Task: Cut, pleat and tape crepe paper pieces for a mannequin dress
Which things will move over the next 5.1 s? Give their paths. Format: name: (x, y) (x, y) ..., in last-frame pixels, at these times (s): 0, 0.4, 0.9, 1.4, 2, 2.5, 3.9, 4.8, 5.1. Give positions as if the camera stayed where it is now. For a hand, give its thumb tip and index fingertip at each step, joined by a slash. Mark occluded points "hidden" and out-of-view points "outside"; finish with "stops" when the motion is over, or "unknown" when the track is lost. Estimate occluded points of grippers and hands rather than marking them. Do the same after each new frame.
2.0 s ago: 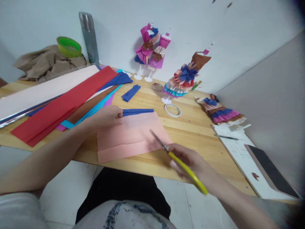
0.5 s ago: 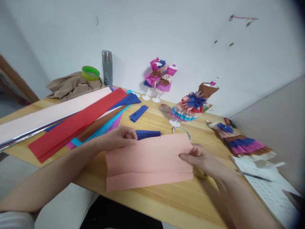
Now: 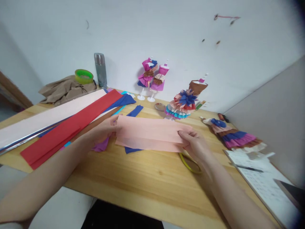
peach crepe paper sheet: (152, 134) (151, 132) (144, 129) (141, 128) (141, 124) (140, 126) (141, 125) (157, 123) (131, 131)
left hand: (125, 124)/(123, 114) (129, 135)/(130, 122) (124, 123)/(123, 111) (119, 121)/(119, 115) (116, 113)/(112, 120) (123, 119)/(123, 117) unknown
right hand: (176, 130)/(176, 130) (180, 127)/(181, 123) (173, 137)/(174, 119) (171, 125)/(169, 123) (173, 115)/(175, 118) (171, 116)/(172, 121) (170, 123)/(169, 121) (197, 116)/(194, 121) unknown

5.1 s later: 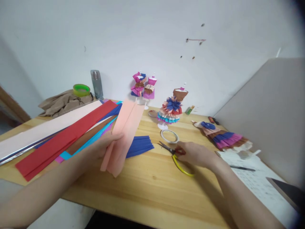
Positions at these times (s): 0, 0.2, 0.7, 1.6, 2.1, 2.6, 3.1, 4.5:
red and yellow scissors: (177, 157) (177, 157) (179, 158) (162, 150) (162, 152) (152, 149) (158, 147) (159, 149)
peach crepe paper sheet: (123, 137) (121, 140) (121, 138) (123, 140) (128, 146) (135, 156) (139, 157) (138, 164)
left hand: (126, 134)/(128, 135) (126, 135)/(127, 138) (125, 134)/(127, 136) (121, 131)/(130, 138) (126, 138)/(136, 145) (134, 149)/(143, 151) (136, 149)/(142, 149) (140, 158)/(142, 158)

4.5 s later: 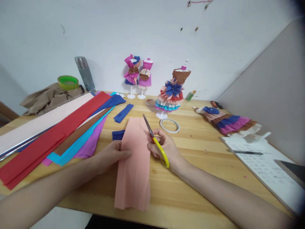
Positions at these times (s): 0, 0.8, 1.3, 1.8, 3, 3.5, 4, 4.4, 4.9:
red and yellow scissors: (156, 142) (130, 118) (157, 103) (163, 134) (170, 137) stops
peach crepe paper sheet: (134, 160) (115, 142) (106, 102) (104, 89) hidden hidden (81, 87) (111, 124) (116, 140)
wide pleated blue paper piece: (119, 135) (119, 135) (119, 135) (119, 135) (119, 135) (126, 141) (123, 116) (124, 109) (124, 109)
narrow folded blue paper strip: (123, 113) (123, 113) (123, 113) (123, 113) (107, 107) stops
left hand: (135, 153)/(139, 152) (115, 130)/(122, 130) (109, 103)/(111, 104) (90, 86)/(99, 78) unknown
right hand: (145, 146)/(151, 137) (124, 129)/(132, 119) (146, 115)/(152, 109) (165, 137)/(162, 131) (113, 108)/(106, 105) (136, 150)/(121, 130) (132, 110)/(131, 104) (151, 107)/(143, 103) (141, 126)/(140, 124)

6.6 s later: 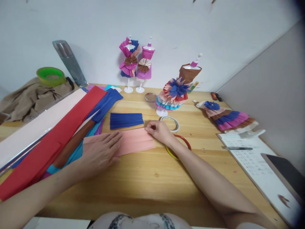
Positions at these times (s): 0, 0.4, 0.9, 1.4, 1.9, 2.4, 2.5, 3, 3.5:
left hand: (119, 156)/(122, 139) (112, 159)/(117, 138) (111, 158)/(116, 137) (111, 156)/(115, 138) (109, 150)/(111, 137) (112, 147)/(112, 137) (111, 146)/(112, 137) (110, 144)/(111, 139) (109, 144)/(112, 137)
right hand: (146, 128)/(148, 132) (147, 127)/(148, 130) (144, 135)/(140, 133) (142, 137)/(139, 131) (142, 137)/(139, 131) (143, 133)/(141, 128) (148, 127)/(146, 123) (172, 141)/(176, 143) (173, 149)/(176, 142)

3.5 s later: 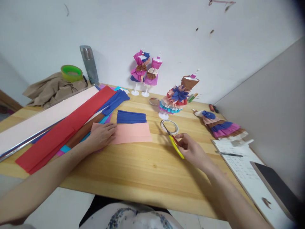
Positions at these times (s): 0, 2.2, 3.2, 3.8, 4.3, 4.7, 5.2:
red and yellow scissors: (173, 141) (121, 159) (117, 159) (120, 160) (131, 159) (147, 148) (159, 136)
peach crepe paper sheet: (122, 133) (121, 134) (122, 135) (120, 134) (113, 133) (122, 115) (122, 101)
left hand: (115, 135)/(118, 130) (114, 136)/(116, 134) (114, 136)/(116, 134) (112, 130)/(116, 125) (114, 120)/(106, 127) (119, 107)/(128, 96) (125, 87)/(126, 79)
right hand: (171, 144)/(174, 140) (118, 142)/(114, 152) (115, 143)/(114, 155) (117, 144)/(115, 156) (124, 152)/(125, 156) (143, 145)/(138, 146) (154, 133)/(147, 134)

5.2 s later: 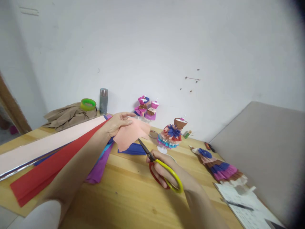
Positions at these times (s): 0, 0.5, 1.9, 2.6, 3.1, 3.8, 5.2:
red and yellow scissors: (159, 167) (147, 185) (147, 184) (147, 184) (147, 184) (147, 184) (153, 166)
peach crepe paper sheet: (131, 133) (141, 129) (166, 145) (161, 145) (160, 142) (156, 147) (138, 129)
left hand: (134, 123)/(135, 116) (134, 124)/(135, 115) (154, 146)/(149, 147) (152, 142)/(151, 144) (152, 143)/(145, 142) (151, 144)/(148, 144) (136, 124)/(138, 123)
right hand: (155, 163)/(149, 165) (153, 192)/(147, 187) (175, 144)/(174, 149) (173, 145)/(173, 145) (174, 144)/(173, 143) (177, 141)/(177, 146) (152, 174)/(147, 161)

